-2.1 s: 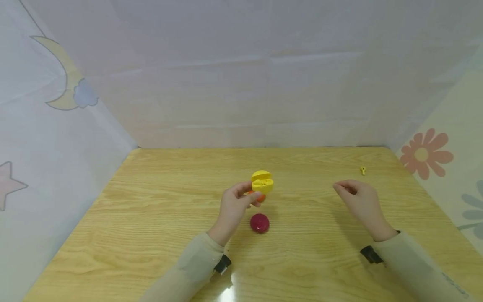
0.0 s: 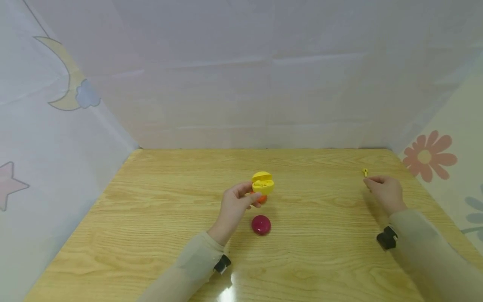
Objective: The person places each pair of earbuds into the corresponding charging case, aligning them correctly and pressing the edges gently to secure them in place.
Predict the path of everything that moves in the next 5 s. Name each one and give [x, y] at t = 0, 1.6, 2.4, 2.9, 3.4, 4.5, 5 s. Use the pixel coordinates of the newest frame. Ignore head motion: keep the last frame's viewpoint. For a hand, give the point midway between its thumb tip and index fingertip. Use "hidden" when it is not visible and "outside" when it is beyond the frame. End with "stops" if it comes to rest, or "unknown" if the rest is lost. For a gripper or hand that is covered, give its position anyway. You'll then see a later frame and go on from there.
yellow earbud: [365, 172] [365, 170] hidden hidden hidden [360, 176] [354, 177]

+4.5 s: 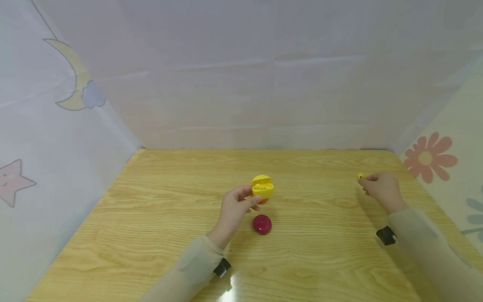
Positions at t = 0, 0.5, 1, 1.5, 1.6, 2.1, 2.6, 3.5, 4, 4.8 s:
yellow earbud: [360, 176] [354, 177] [351, 178] [344, 178] [342, 178] [330, 179] [319, 179] [299, 179] [286, 180] [275, 178]
right hand: [367, 182] [360, 183] [356, 183] [349, 183] [347, 183] [335, 184] [323, 186] [303, 187] [290, 188] [279, 186]

